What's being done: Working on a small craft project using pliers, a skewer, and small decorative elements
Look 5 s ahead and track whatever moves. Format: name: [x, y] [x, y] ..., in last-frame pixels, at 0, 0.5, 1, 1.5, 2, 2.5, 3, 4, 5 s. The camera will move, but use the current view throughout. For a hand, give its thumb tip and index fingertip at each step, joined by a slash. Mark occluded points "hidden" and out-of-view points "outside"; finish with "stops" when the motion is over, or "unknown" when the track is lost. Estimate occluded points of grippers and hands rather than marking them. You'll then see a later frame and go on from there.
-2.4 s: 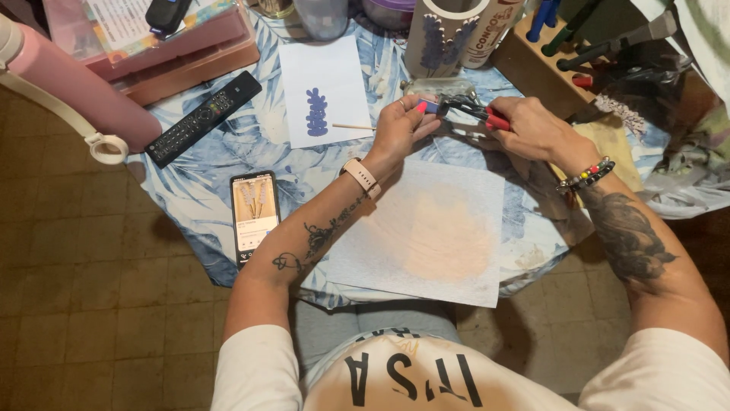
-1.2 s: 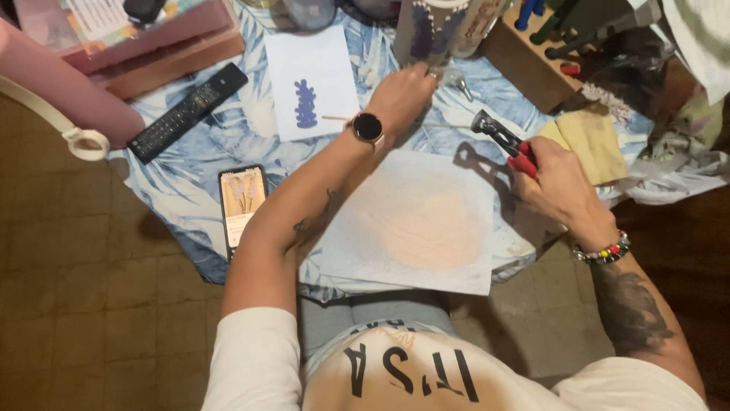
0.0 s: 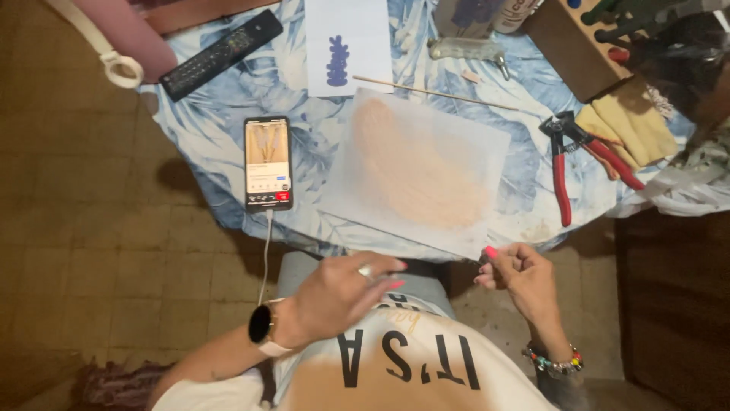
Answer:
red-handled nipper pliers: [574, 146] [574, 146] [574, 146] [574, 146] [574, 146] [574, 146] [574, 146] [568, 157] [479, 153]
white sheet with peach paint: [416, 171] [407, 183] [409, 191] [422, 199] [338, 6] outside outside hidden hidden
small blue tile piece: hidden hidden hidden hidden hidden [275, 225] [277, 220] [382, 174] [404, 139]
left hand: [398, 286]/[400, 266] [374, 217]/[373, 198] [367, 237]/[370, 216] [368, 250]/[369, 237] [265, 243]/[270, 239] [282, 230]/[274, 223] [284, 225]/[279, 216] [376, 184]/[387, 161] [406, 146]/[406, 131]
right hand: [490, 252]/[493, 261] [479, 253]/[496, 245] [491, 257]/[498, 241] [526, 262]/[530, 246] [445, 108]/[447, 88] outside outside [551, 175]/[567, 190] [471, 181]/[488, 157]

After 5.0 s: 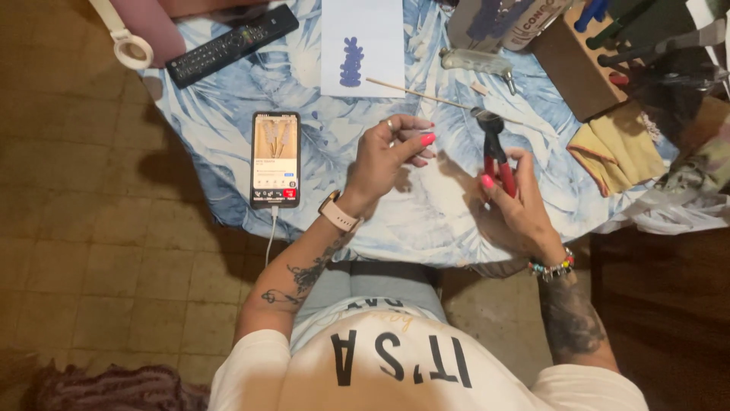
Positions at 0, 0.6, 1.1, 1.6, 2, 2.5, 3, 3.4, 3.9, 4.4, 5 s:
red-handled nipper pliers: [495, 153] [478, 129] [478, 138] [481, 136] [483, 138] [485, 146] stops
small blue tile piece: [427, 132] [437, 110] [443, 116] [449, 117] [452, 119] [452, 131] hidden hidden hidden hidden hidden
left hand: [429, 139]/[428, 125] [437, 109]/[434, 102] [446, 112]/[441, 109] [451, 112]/[445, 109] [456, 116]/[450, 113] [450, 125]/[440, 139] [449, 120]/[440, 140] [447, 121]/[441, 140] [448, 127]/[442, 147] stops
right hand: [484, 180]/[501, 158] [484, 148]/[481, 127] [488, 161]/[482, 132] [489, 163]/[486, 131] [491, 161]/[489, 135] [495, 166]/[492, 144] stops

